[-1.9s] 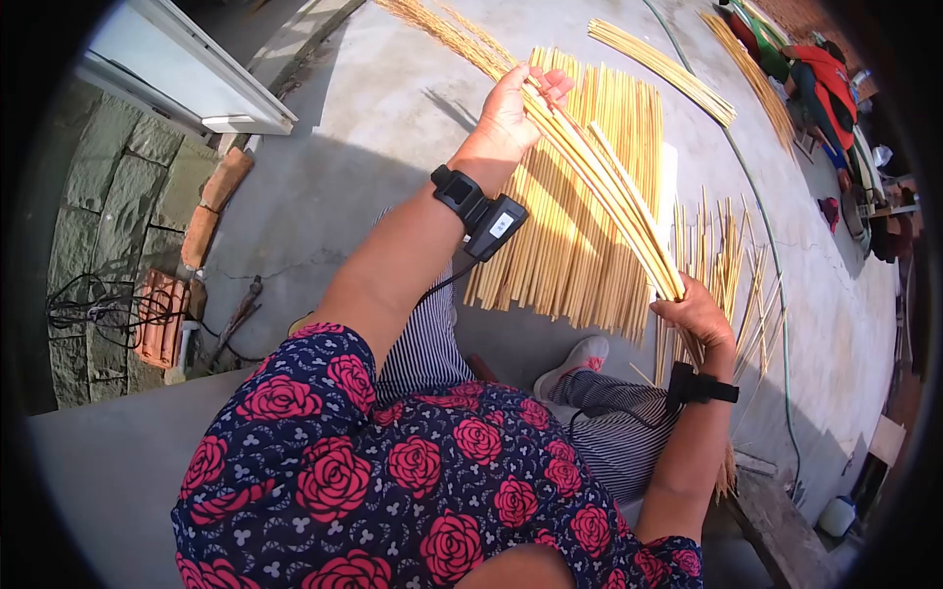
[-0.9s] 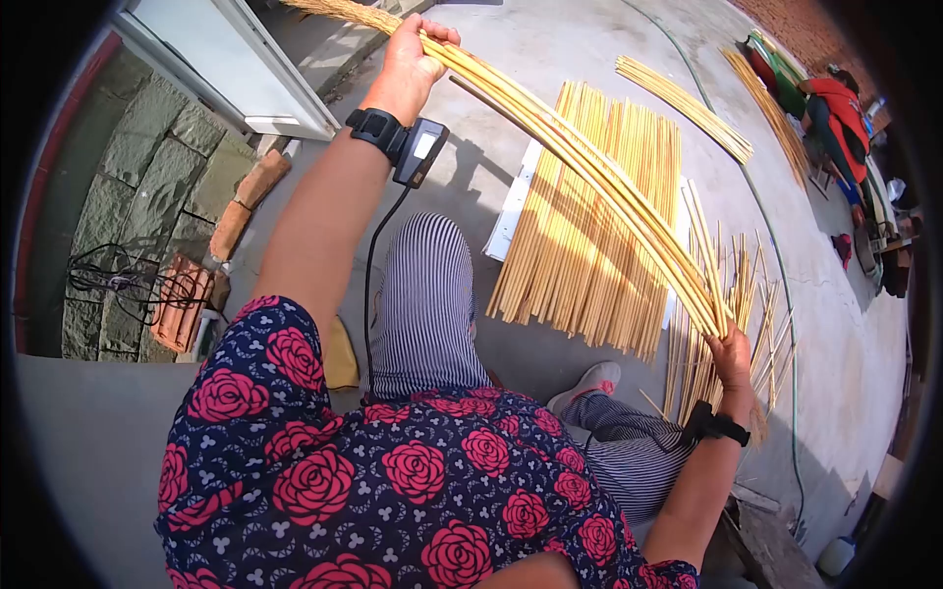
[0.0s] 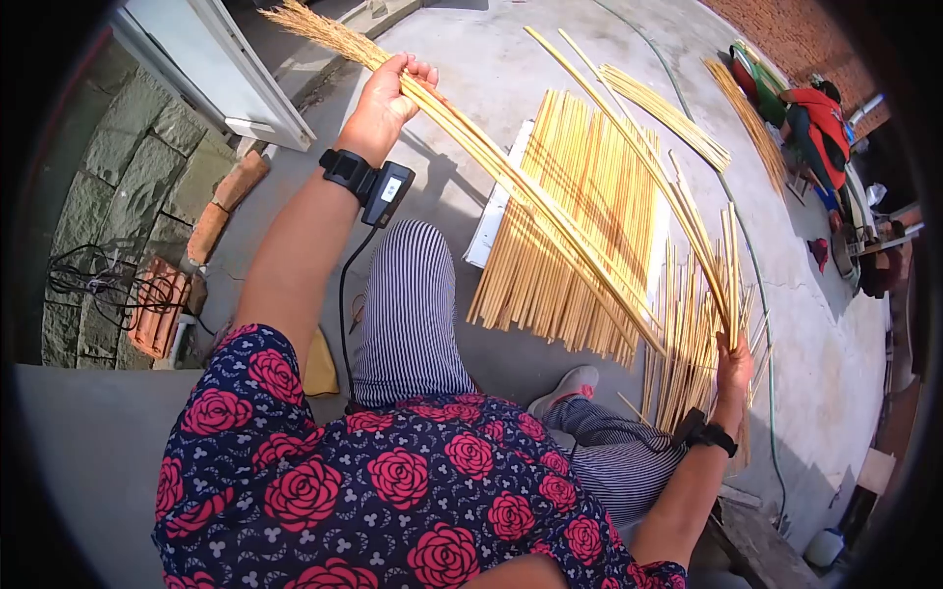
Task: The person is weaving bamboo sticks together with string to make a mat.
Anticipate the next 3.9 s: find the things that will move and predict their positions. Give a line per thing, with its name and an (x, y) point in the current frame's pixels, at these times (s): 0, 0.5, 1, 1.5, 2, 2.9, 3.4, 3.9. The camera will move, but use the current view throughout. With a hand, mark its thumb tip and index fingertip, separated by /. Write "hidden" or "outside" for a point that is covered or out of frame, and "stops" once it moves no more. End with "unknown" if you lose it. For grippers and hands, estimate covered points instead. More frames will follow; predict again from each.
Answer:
bundle of tasseled reed stalks: (471, 144) (519, 143) (535, 154) (563, 151) (560, 148) (596, 146) (603, 157) (624, 165)
left hand: (401, 51)/(408, 60) (480, 81)/(491, 93) (506, 84)/(516, 98) (534, 90)/(546, 93) (516, 63)/(526, 73) (597, 67)/(614, 60) (618, 98)/(645, 113) (648, 158)/(672, 145)
right hand: (721, 342)/(727, 332) (752, 351)/(757, 348) (770, 362)/(774, 353) (707, 248)/(718, 237) (774, 271)/(774, 270) (621, 130)/(623, 126) (643, 169)/(625, 142) (661, 119)/(656, 120)

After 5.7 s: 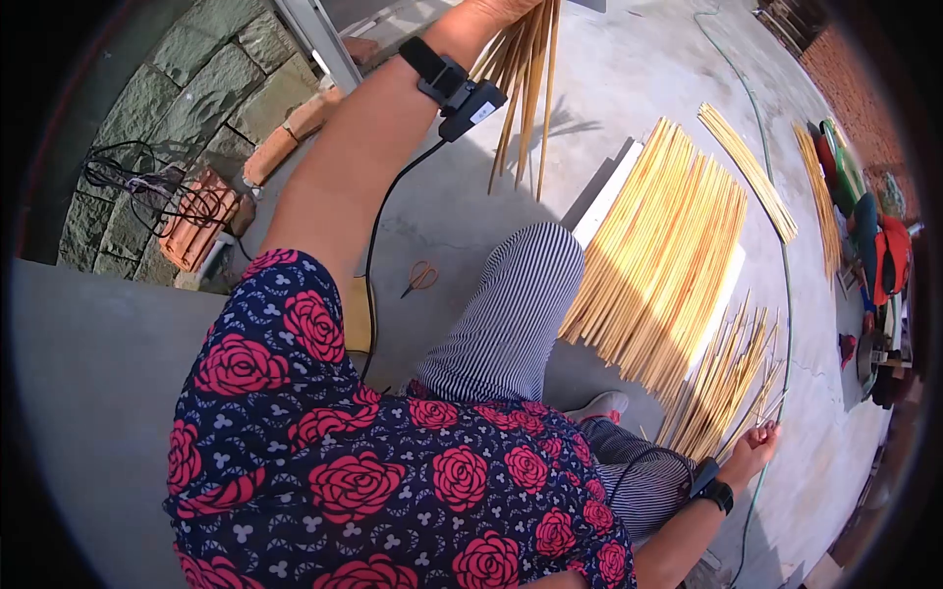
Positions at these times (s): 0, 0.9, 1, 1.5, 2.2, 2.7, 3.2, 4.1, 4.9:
bundle of tasseled reed stalks: (528, 52) (641, 143) (650, 157) (641, 157) (554, 81) (536, 57) (482, 157) (448, 155) (439, 178)
thin white string: (775, 420) (772, 398) (773, 396) (777, 386) (782, 394) (781, 404) (774, 403) (794, 413) (797, 408)
left hand: outside (625, 163)/(626, 156) (628, 177)/(629, 173) (636, 172)/(640, 165) (559, 115)/(553, 112) outside (524, 147)/(515, 148) (469, 185)/(459, 174) (431, 249)/(432, 250)
right hand: (781, 427)/(773, 429) (773, 407)/(774, 406) (775, 407)/(775, 405) (783, 395)/(779, 392) (780, 402)/(781, 397) (780, 412)/(782, 400) (775, 411)/(778, 398) (799, 421)/(800, 414) (805, 415)/(804, 407)

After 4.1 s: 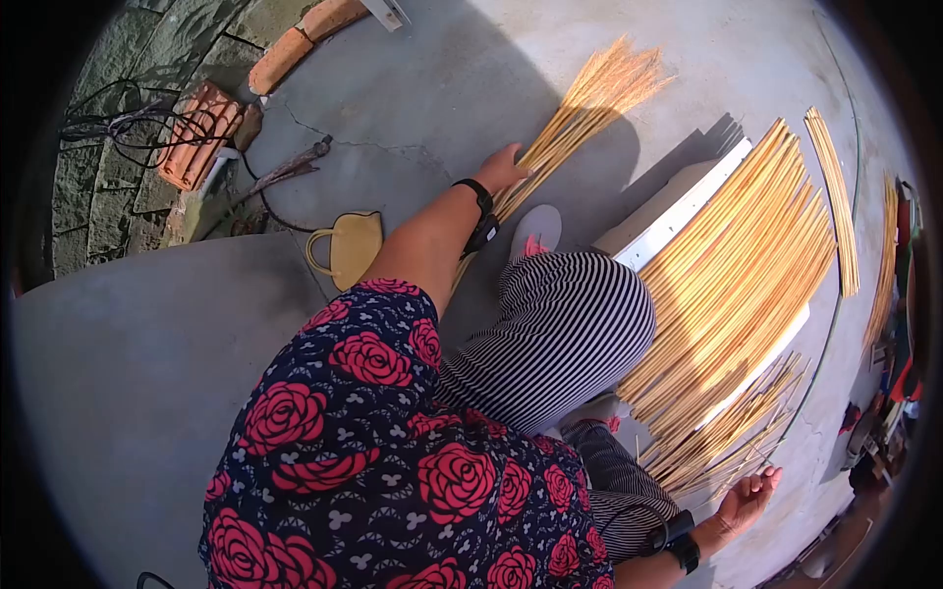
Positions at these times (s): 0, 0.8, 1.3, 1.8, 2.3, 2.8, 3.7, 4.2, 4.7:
bundle of tasseled reed stalks: (542, 155) (530, 175) (567, 151) stops
pair of tasseled reed stalks: hidden hidden (518, 138) (801, 392) (729, 400) (677, 397) (670, 387) stops
thin white string: (771, 468) (774, 465) (774, 447) (751, 428) hidden hidden hidden hidden hidden
left hand: (527, 167)/(518, 152) (472, 221)/(471, 220) (474, 198)/(475, 202) (745, 333)/(720, 322) (715, 387)/(708, 374) (653, 379)/(661, 377) (585, 246)/(579, 246) (601, 297)/(594, 287) (596, 289)/(587, 274)
right hand: (773, 477)/(775, 471) (779, 474)/(780, 466) (773, 457)/(777, 445) (750, 450)/(760, 417) (750, 439)/(749, 427) (707, 430)/(706, 430) (695, 415)/(693, 412) stops

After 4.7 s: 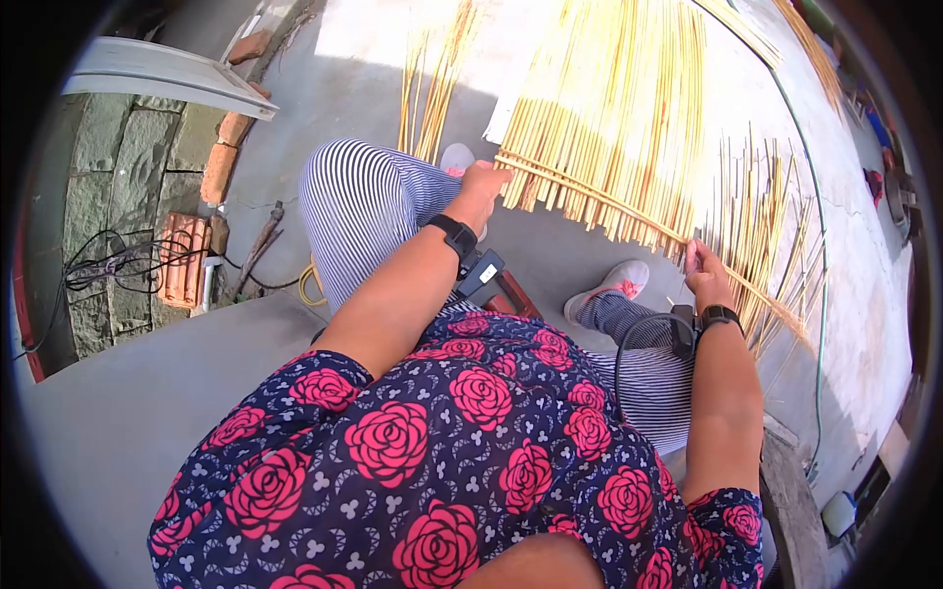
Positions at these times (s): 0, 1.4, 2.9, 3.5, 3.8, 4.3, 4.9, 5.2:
pair of tasseled reed stalks: (648, 221) (644, 220) (662, 219) (644, 207) (655, 212) (656, 207) (658, 209) (644, 199)
left hand: (514, 172)/(502, 167) (634, 228)/(652, 196) (641, 211)/(655, 186) (640, 206)/(650, 187) (637, 205)/(639, 197) (635, 202)/(635, 194) (645, 204)/(657, 183) (564, 185)/(563, 165)
right hand: (701, 241)/(698, 240) (691, 240)/(688, 241) (701, 241)/(699, 251) (703, 236)/(700, 245) (702, 235)/(699, 245) (672, 202)/(673, 204) stops

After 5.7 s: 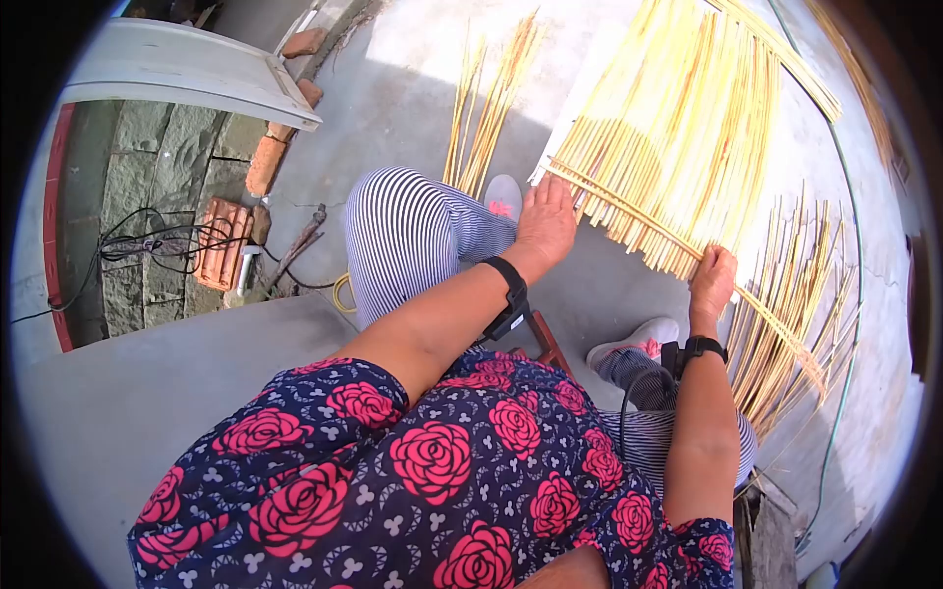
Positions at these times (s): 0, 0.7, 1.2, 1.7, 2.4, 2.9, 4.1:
pair of tasseled reed stalks: (687, 247) (687, 249) (687, 249) (688, 249) (686, 246) (691, 250) (708, 263)
left hand: (573, 213)/(563, 181) (581, 217)/(571, 189) (592, 239)/(593, 204) (600, 244)/(608, 210) (617, 249)/(629, 219) (622, 238)/(621, 192) (677, 260)/(690, 236)
right hand: (710, 247)/(713, 251) (711, 247)/(713, 251) (710, 248)/(713, 252) (710, 249)/(713, 252) (709, 248)/(713, 252) (712, 249)/(716, 251) (736, 269)/(734, 275)

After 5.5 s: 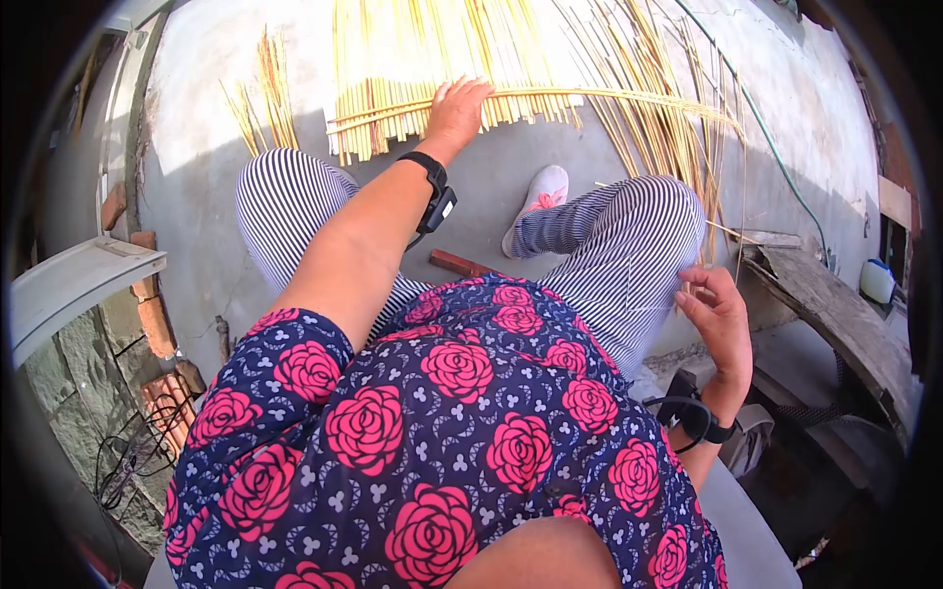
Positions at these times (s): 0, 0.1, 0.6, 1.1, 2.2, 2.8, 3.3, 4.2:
pair of tasseled reed stalks: (538, 91) (537, 91) (532, 91) (508, 92) stops
left hand: (474, 103)/(490, 89) (474, 102)/(490, 90) (475, 102)/(488, 87) (473, 105)/(488, 93) (474, 103)/(488, 91) (473, 102)/(487, 92) (475, 99)/(476, 88) (447, 98)/(447, 90)
right hand: (681, 296)/(688, 275) (687, 286)/(700, 268) (626, 297)/(637, 293) (621, 242)/(623, 244) (510, 103)/(515, 100) (510, 102)/(515, 101) (501, 93)/(504, 90) (496, 95)/(497, 91)

